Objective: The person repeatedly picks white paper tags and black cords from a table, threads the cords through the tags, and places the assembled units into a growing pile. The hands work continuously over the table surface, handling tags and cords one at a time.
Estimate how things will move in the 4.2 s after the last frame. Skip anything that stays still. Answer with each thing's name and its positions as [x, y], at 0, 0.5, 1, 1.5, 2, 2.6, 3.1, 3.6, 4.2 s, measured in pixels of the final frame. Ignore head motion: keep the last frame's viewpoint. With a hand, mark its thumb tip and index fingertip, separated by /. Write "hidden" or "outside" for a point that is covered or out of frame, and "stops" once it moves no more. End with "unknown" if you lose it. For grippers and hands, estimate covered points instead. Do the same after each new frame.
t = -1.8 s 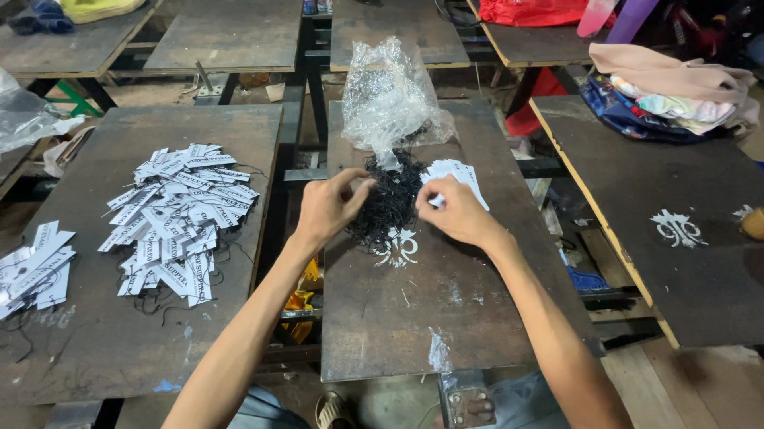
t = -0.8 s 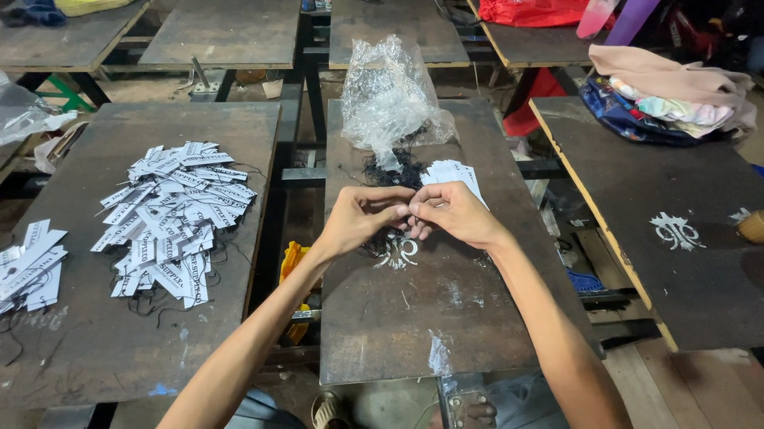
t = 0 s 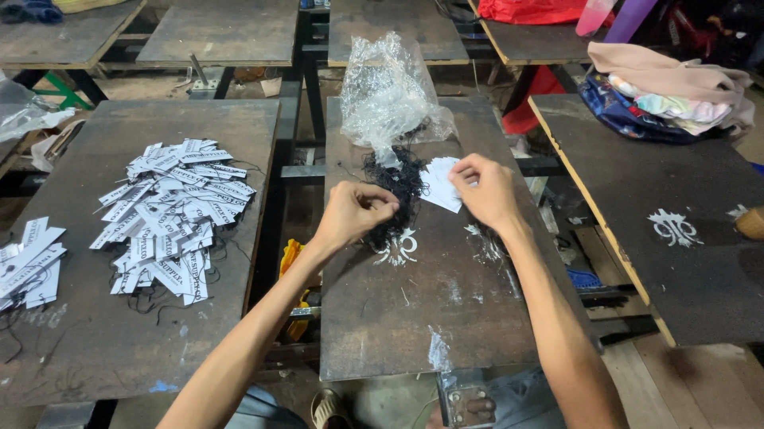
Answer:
white printed paper tag: hidden hidden [448, 190] [446, 193] [420, 191] [408, 201] [410, 199] [414, 207] [415, 212]
thin black cord: [389, 206] [378, 192] [374, 191] [373, 189] [373, 188] [378, 192] [385, 191] [389, 197] [396, 200]
left hand: [396, 211]/[399, 203] [384, 194]/[386, 190] [377, 191]/[379, 188] [378, 191]/[378, 188] [375, 189]/[377, 187] [384, 191]/[388, 187] [385, 185]/[393, 187] [390, 195]/[395, 195] [398, 202]/[401, 201]
right hand: [450, 179]/[451, 172] [466, 199]/[471, 191] [469, 188]/[469, 187] [462, 196]/[458, 199] [434, 195]/[425, 184] [416, 199]/[411, 191] [416, 197]/[410, 191] [413, 201]/[410, 186] [406, 200]/[403, 196]

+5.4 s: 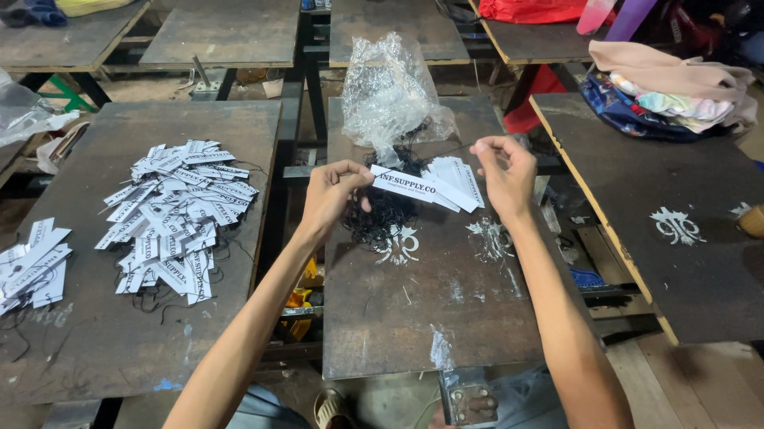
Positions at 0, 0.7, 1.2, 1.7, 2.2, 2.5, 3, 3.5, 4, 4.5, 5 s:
white printed paper tag: [403, 184] [390, 162] [402, 187] [381, 161] [230, 124] [175, 151] [148, 157] [156, 157] [167, 156] hidden hidden
thin black cord: [376, 175] [363, 164] [372, 178] [349, 158] [198, 134] hidden hidden hidden hidden hidden hidden
left hand: [370, 176]/[375, 178] [361, 166]/[363, 165] [371, 176]/[373, 176] [350, 160]/[352, 159] [203, 133]/[205, 133] [148, 171]/[167, 161] [121, 165]/[116, 177] [158, 140]/[164, 151] [346, 174]/[351, 169] [382, 205]/[390, 194] [391, 205]/[393, 193]
right hand: [477, 146]/[475, 145] [429, 197]/[424, 191] [438, 172]/[439, 165] [432, 180]/[432, 173] [449, 171]/[448, 165] [451, 168]/[448, 168] [442, 177]/[440, 176] [415, 210]/[411, 207] [419, 209]/[421, 214] [406, 198]/[407, 199] [394, 203]/[396, 205]

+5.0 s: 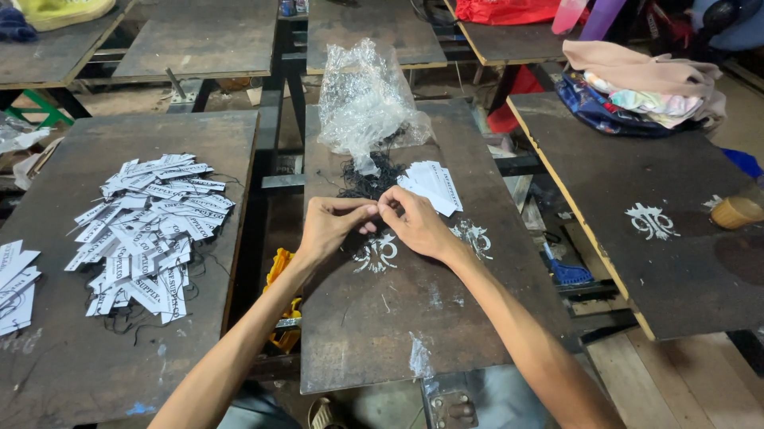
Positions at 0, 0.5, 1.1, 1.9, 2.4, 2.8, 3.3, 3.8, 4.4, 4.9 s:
white printed paper tag: hidden hidden hidden hidden hidden [432, 186] [424, 184] [398, 198] [394, 207] [395, 207]
thin black cord: [377, 211] [368, 188] [326, 174] [335, 176] [355, 195] [356, 197] [355, 201] [363, 203] stops
left hand: [375, 209]/[377, 197] [359, 175]/[359, 178] [318, 153]/[322, 158] [336, 165]/[338, 165] [361, 197]/[362, 188] [362, 199]/[364, 192] [363, 201]/[365, 196] [368, 206]/[372, 201] stops
right hand: [378, 207]/[381, 209] [390, 209]/[389, 202] [393, 201]/[392, 179] [428, 183]/[424, 177] [439, 211]/[437, 200] [442, 201]/[442, 199] [440, 184]/[436, 178] [409, 196]/[402, 186] [401, 203]/[396, 196] [402, 202]/[396, 196]

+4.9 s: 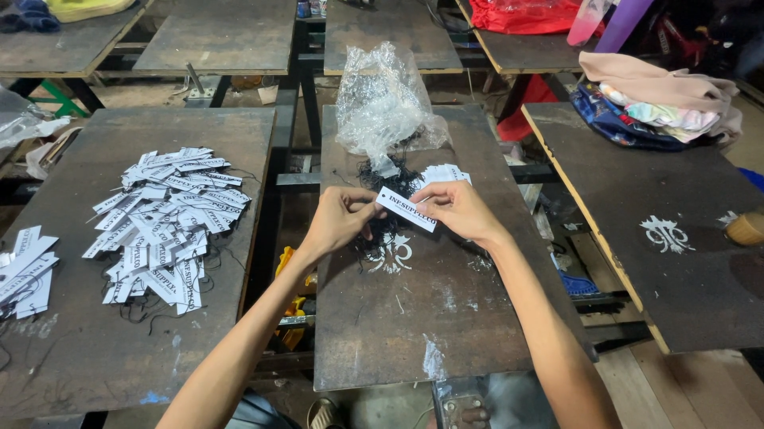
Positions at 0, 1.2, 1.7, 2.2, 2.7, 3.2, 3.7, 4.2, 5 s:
white printed paper tag: [406, 210] [414, 224] [411, 210] [390, 192] [370, 168] [387, 188] [208, 126] [162, 172] [162, 172]
thin black cord: [377, 204] [390, 209] [383, 196] [364, 179] [345, 163] [358, 176] hidden hidden hidden
left hand: [379, 208]/[387, 201] [391, 212]/[396, 209] [382, 195]/[386, 200] [360, 177]/[364, 181] [346, 164]/[349, 167] [356, 179]/[361, 180] [183, 145]/[189, 132] [101, 176]/[92, 169] [320, 181]/[324, 173]
right hand: [413, 205]/[407, 199] [399, 208]/[395, 201] [423, 187]/[419, 182] [472, 153]/[471, 149] [411, 206]/[406, 198] [420, 188]/[420, 177] [444, 178]/[442, 172] [445, 178]/[443, 174] [410, 216]/[406, 214]

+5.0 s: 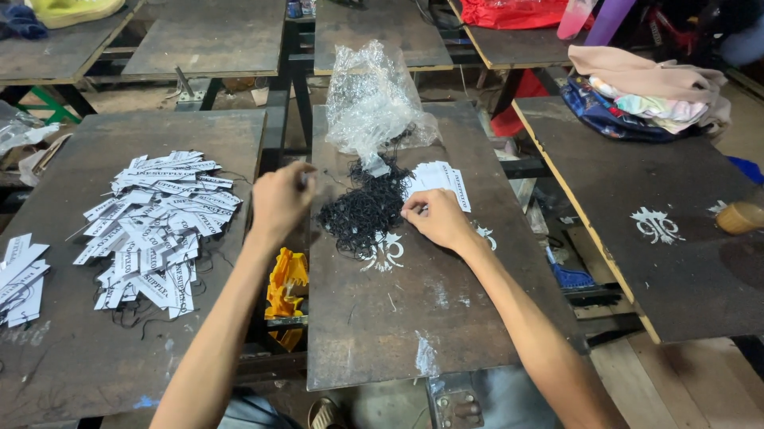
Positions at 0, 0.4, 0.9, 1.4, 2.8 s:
thin black cord: hidden hidden [401, 198] [398, 209] [336, 182]
left hand: [314, 181]/[317, 172] [356, 203]/[358, 195] [367, 207]/[369, 199] [391, 230]/[395, 215] [348, 177]/[343, 171]
right hand: [404, 214]/[401, 212] [399, 221]/[399, 219] [411, 198]/[405, 191] [411, 193]/[405, 187] [394, 277]/[386, 265]

